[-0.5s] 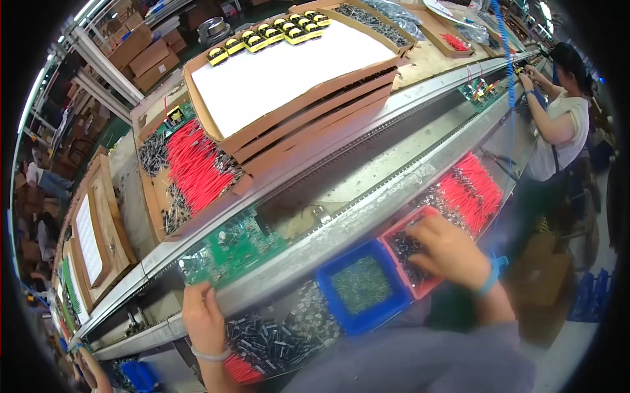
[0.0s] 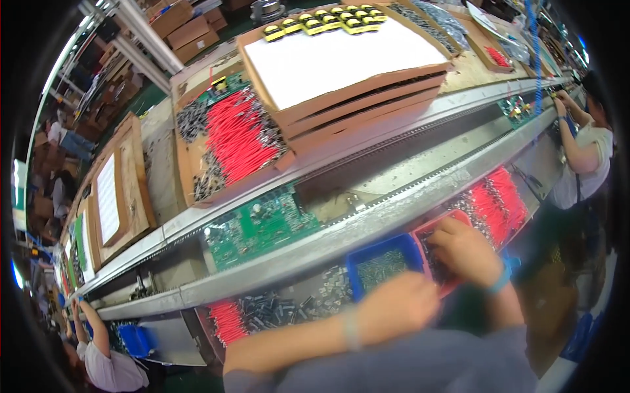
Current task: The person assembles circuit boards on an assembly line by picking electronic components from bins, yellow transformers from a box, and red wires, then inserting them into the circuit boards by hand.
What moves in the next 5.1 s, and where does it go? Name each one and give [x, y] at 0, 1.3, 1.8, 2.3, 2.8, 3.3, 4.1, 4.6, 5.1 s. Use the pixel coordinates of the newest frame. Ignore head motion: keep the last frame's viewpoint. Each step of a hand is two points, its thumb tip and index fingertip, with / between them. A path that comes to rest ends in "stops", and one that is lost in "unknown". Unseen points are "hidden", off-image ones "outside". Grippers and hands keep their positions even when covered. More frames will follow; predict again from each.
small black electronic component: hidden hidden [425, 244] [398, 205] [307, 218] [303, 217] [301, 221] stops
small black electronic component: hidden hidden hidden hidden hidden hidden hidden [253, 269] [236, 252]
left hand: [416, 309]/[420, 298] [423, 307]/[441, 291] [424, 298]/[430, 286] [436, 246]/[435, 238] [447, 255]/[450, 239] [452, 267]/[458, 250] [421, 293]/[427, 274] [252, 276]/[252, 264] [233, 256]/[231, 250]
right hand: [440, 253]/[434, 242] [427, 256]/[427, 249] [439, 254]/[438, 245] [407, 213]/[406, 204] [313, 215]/[312, 212] [310, 214]/[312, 209] [306, 218]/[314, 211] stops

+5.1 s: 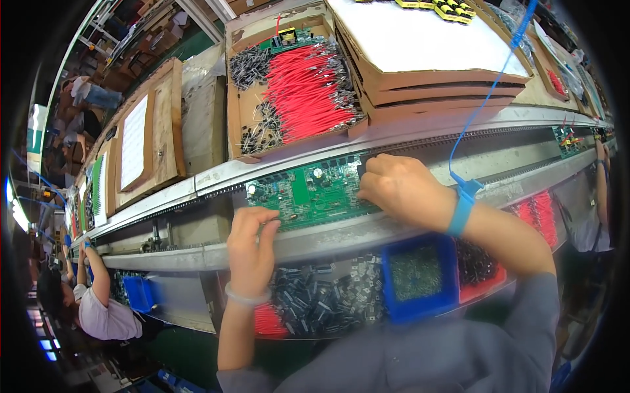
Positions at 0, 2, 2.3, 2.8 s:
small black electronic component: [279, 218] [294, 211] [296, 213] hidden
left hand: [274, 223]/[274, 215] [287, 217]/[290, 209] [288, 218]/[291, 210] [291, 223]/[292, 203]
right hand: [363, 196]/[374, 191] [362, 192]/[372, 187] [362, 194]/[372, 188] [361, 305]/[358, 297]

